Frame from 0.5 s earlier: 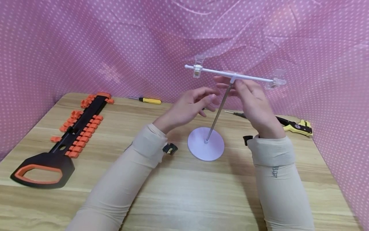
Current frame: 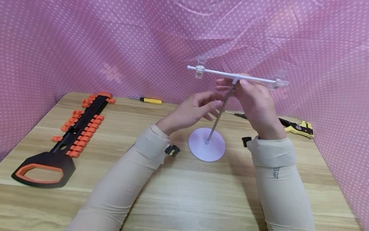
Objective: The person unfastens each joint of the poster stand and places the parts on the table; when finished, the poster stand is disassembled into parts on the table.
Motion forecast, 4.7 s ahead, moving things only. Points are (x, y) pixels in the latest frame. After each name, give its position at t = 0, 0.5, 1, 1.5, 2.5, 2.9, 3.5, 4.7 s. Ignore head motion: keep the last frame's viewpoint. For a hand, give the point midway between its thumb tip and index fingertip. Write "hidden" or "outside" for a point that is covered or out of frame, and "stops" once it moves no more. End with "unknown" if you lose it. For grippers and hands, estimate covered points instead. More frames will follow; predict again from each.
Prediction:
white crossbar with clear clips: (238, 76) (236, 77) (235, 78) (235, 78) (244, 73) (248, 70) (257, 72) (273, 78)
left hand: (220, 101) (223, 112) (222, 116) stops
right hand: (229, 81) (227, 80) (225, 83) (225, 84) (233, 77) (238, 75) (243, 70) (258, 79)

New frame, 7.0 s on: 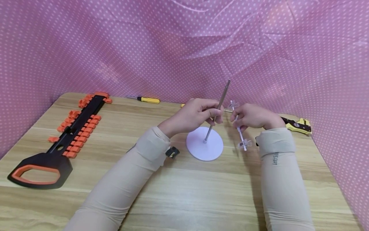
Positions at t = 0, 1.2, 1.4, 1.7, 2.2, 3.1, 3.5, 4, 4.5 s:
white crossbar with clear clips: (239, 128) (233, 135) (232, 135) (231, 137) (233, 137) (232, 133) stops
right hand: (229, 124) (224, 131) (223, 132) (222, 134) (223, 135) (225, 117) (224, 97) (229, 82) (222, 86)

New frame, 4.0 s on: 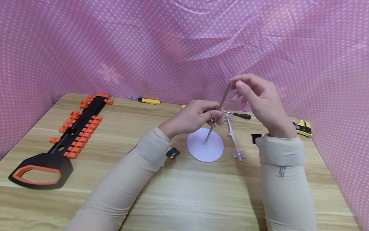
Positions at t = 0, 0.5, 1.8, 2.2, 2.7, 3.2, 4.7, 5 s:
left hand: (219, 116) (219, 116) (216, 129) (206, 137) (203, 143) (202, 145) stops
right hand: (229, 84) (223, 87) stops

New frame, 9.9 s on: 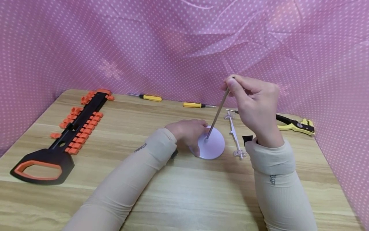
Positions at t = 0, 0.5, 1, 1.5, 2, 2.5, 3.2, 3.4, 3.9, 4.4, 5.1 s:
metal rod: (220, 109) (220, 108) (250, 99) (239, 107) (240, 114) (243, 128) (232, 139) (224, 141) (223, 144) (224, 149) (227, 153)
right hand: (224, 81) (230, 75) (271, 61) (251, 66) (250, 71) (241, 84) (223, 100) (221, 102) (218, 108) (218, 114) (218, 119)

